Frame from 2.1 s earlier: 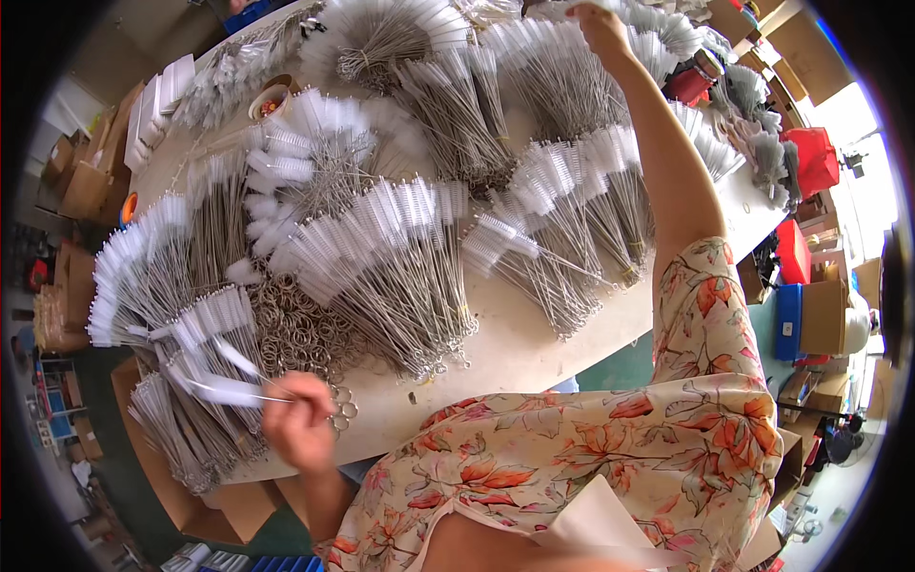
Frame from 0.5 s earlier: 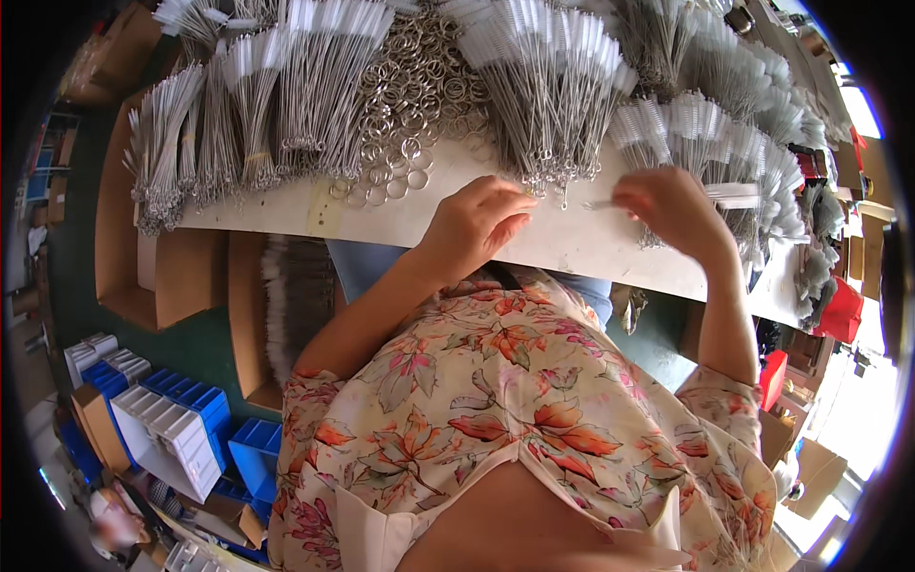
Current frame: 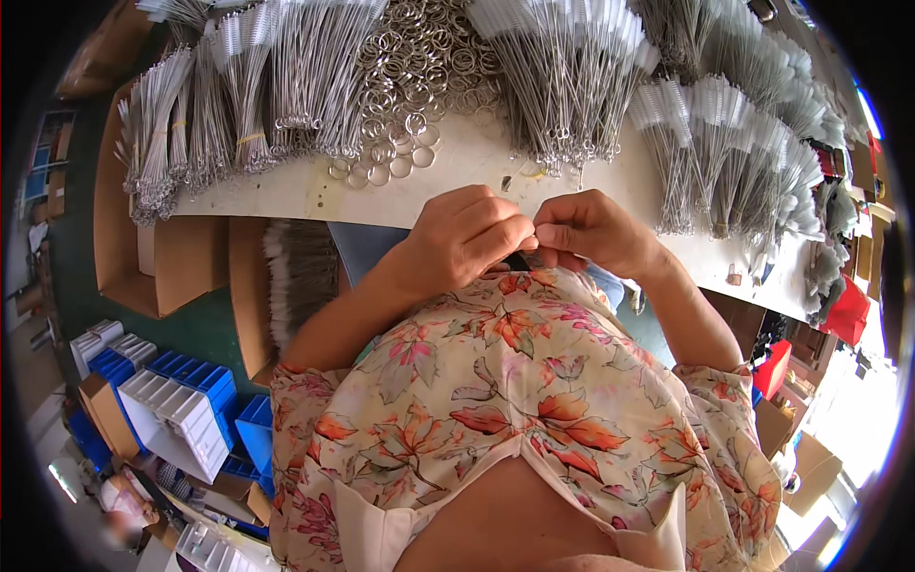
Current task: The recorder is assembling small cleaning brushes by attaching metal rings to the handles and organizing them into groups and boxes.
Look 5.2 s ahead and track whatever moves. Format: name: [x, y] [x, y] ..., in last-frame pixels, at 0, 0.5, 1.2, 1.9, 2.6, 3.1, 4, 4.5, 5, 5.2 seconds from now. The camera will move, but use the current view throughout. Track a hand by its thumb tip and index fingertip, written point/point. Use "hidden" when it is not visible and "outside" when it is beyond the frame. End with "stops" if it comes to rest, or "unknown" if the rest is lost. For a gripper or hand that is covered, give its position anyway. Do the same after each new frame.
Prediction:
bunch of white-bristled wire brushes: hidden [632, 208] [603, 172] [582, 167] [524, 120] [516, 136] [504, 155] [501, 163] [499, 165] [551, 174]
metal ring: hidden [444, 134] [499, 131] [484, 148] [497, 110] [489, 127] [484, 147] [470, 141] [475, 149] [472, 139]
left hand: [524, 240]/[527, 223] [447, 142]/[436, 135] [491, 118]/[496, 93] [468, 156]/[486, 110] [455, 114]/[494, 67] [470, 138]/[484, 85] [463, 147]/[482, 99] [451, 152]/[463, 103] [462, 154]/[476, 112] [458, 145]/[466, 100]
right hand: [541, 239]/[536, 253] [565, 184]/[568, 182] [513, 186]/[515, 171] [500, 203]/[500, 187] [532, 114]/[515, 117] [518, 136]/[510, 128] [517, 146]/[499, 149] [504, 155]/[498, 150] [503, 160]/[494, 149] [511, 151]/[508, 134]

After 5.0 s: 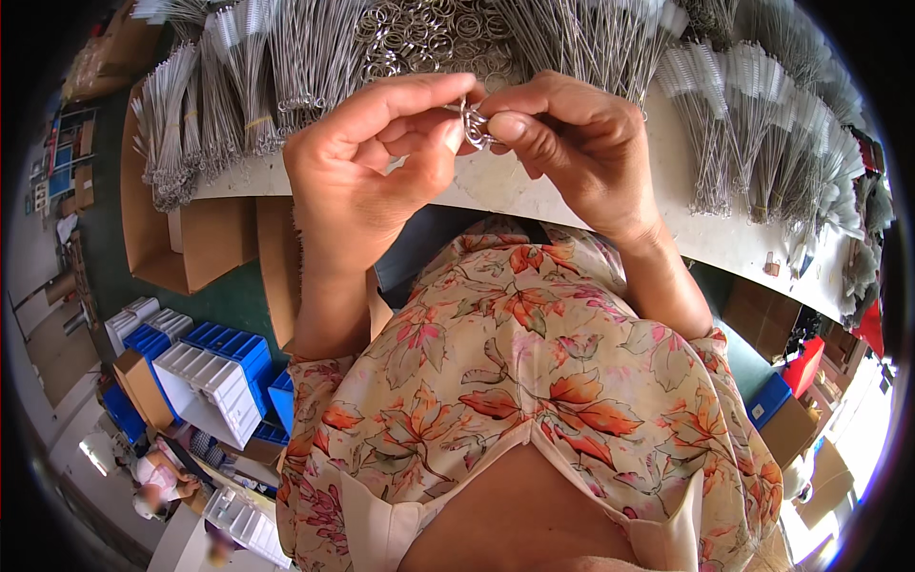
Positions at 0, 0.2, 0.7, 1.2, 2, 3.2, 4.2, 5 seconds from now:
bunch of white-bristled wire brushes: [495, 134] [553, 143] [578, 150] [578, 159] [584, 181] [549, 179] [554, 172] [554, 172]
metal ring: [466, 119] [461, 108] [473, 131] [479, 129] [492, 161] [445, 188] stops
left hand: [453, 125]/[463, 78] [446, 115]/[451, 66] [454, 133]/[470, 95] [458, 131]/[478, 102] [441, 135]/[435, 90] [334, 15]/[316, 22] outside/[248, 3] outside
right hand: [498, 129]/[489, 117] [506, 119]/[501, 100] [518, 138]/[496, 114] [512, 135]/[493, 109] [531, 170]/[512, 161] [493, 201]/[490, 170] [725, 371]/[728, 370] [735, 204]/[740, 190]

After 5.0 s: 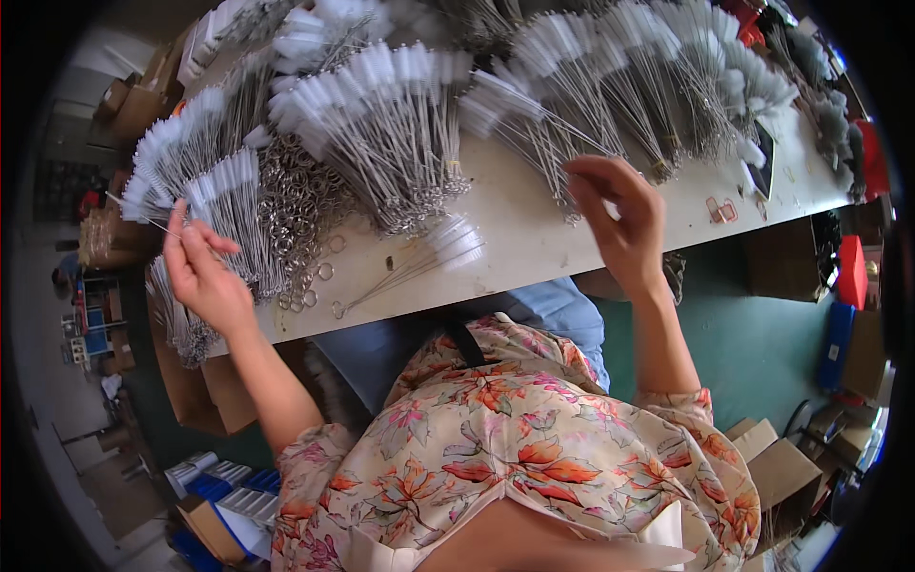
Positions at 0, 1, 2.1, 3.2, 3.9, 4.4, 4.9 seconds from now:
bunch of white-bristled wire brushes: [417, 265] [417, 265] [417, 265] [417, 265] [408, 270] [376, 274] [340, 298]
metal ring: [337, 309] [337, 309] hidden hidden [351, 305] [316, 282] [296, 287]
small bunch of wire cleaning brushes: hidden [613, 31] [622, 1] [405, 274] [432, 279] [399, 274] [332, 264]
white-bristled wire brush: [174, 229] [218, 293] [273, 203] hidden hidden hidden hidden
left hand: [187, 229]/[189, 200] [235, 302]/[258, 275] [290, 235]/[325, 215] [403, 313]/[376, 249] [355, 292]/[343, 290] [313, 290]/[319, 278] [305, 291]/[272, 263]
right hand: [579, 186]/[573, 168] [606, 46]/[612, 49] outside [403, 275]/[404, 278] [389, 301]/[379, 302] [369, 296]/[367, 290] [325, 262]/[331, 273]

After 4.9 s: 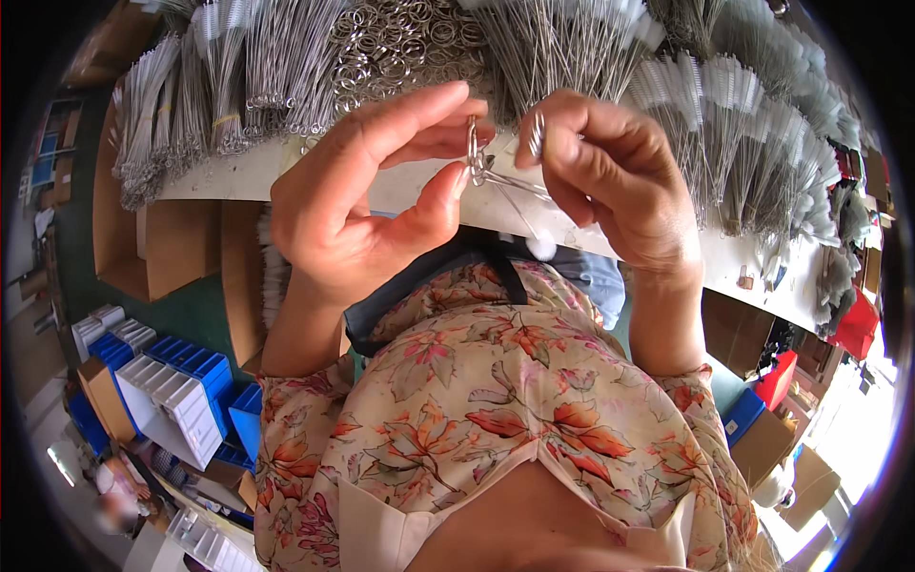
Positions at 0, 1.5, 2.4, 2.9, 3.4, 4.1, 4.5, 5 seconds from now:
bunch of white-bristled wire brushes: [526, 197] [462, 179] [467, 186] [386, 200] [193, 283] [295, 313] [306, 346] [308, 334]
metal ring: [472, 146] [452, 119] [440, 118] [381, 131] [145, 313] hidden hidden hidden
small bunch of wire cleaning brushes: [550, 150] [477, 120] [493, 145] [451, 193] hidden hidden hidden hidden
left hand: [460, 156]/[452, 86] [438, 120]/[448, 70] [428, 100]/[450, 97] [352, 107]/[386, 102] [123, 296]/[146, 265] [337, 289]/[338, 284] [345, 331]/[345, 332] [331, 326]/[327, 326]
right hand: [550, 142]/[528, 156] [478, 115]/[477, 102] [475, 124]/[467, 118] [419, 145]/[421, 129] [416, 164]/[418, 155] [400, 203]/[397, 204] [398, 198]/[398, 199] [427, 182]/[436, 185]

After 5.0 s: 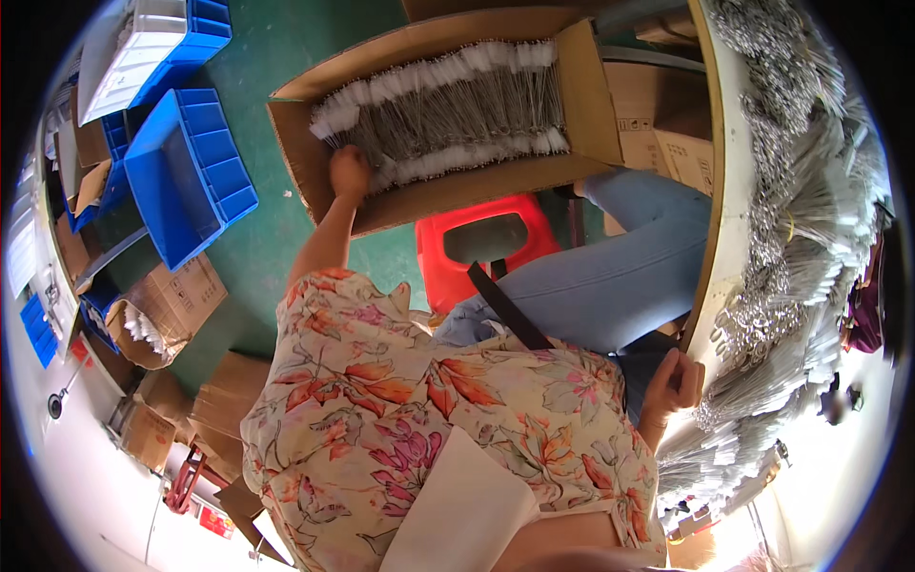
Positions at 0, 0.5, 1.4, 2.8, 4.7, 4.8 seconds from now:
bunch of white-bristled wire brushes: [340, 137] [353, 131] [343, 136] [382, 111] hidden hidden
small bunch of wire cleaning brushes: hidden hidden hidden hidden [796, 335] [814, 365]
left hand: [368, 163]/[361, 154] [354, 117]/[343, 124] [348, 148]/[337, 145] [377, 134]/[365, 126] [857, 264]/[853, 258] [882, 284]/[877, 276]
right hand: [677, 347]/[676, 356] [689, 353]/[679, 380] [690, 350]/[679, 379] [666, 349]/[664, 362] [795, 347]/[794, 341] [814, 367]/[810, 362]

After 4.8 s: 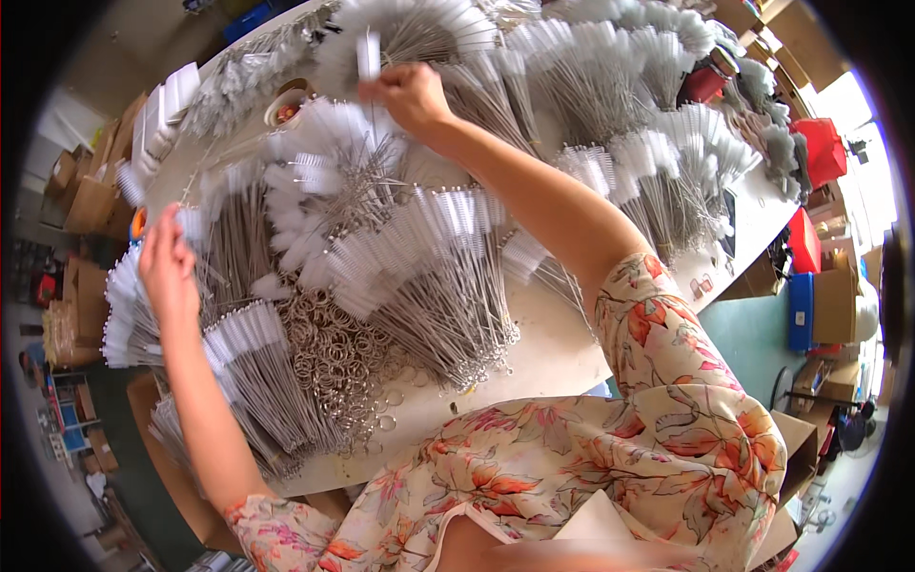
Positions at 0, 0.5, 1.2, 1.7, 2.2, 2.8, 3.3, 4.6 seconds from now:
bunch of white-bristled wire brushes: [146, 212] [157, 431] [217, 457] [247, 489] [251, 422] [451, 447] [443, 459] [468, 413]
small bunch of wire cleaning brushes: [370, 86] [597, 49] [427, 91] [446, 85] [432, 118] hidden hidden hidden
left hand: [166, 220]/[176, 206] [162, 435]/[175, 411] [231, 468]/[248, 451] [257, 495]/[274, 483] [297, 422]/[301, 397] [434, 411]/[426, 413] [443, 476]/[423, 457] [368, 457]/[371, 440]
right hand: [369, 89]/[374, 91] [582, 50]/[595, 48] [446, 102]/[447, 90] [460, 111]/[463, 84] [408, 87]/[392, 109] [405, 333]/[388, 357] [442, 457]/[447, 461] [419, 455]/[404, 461]

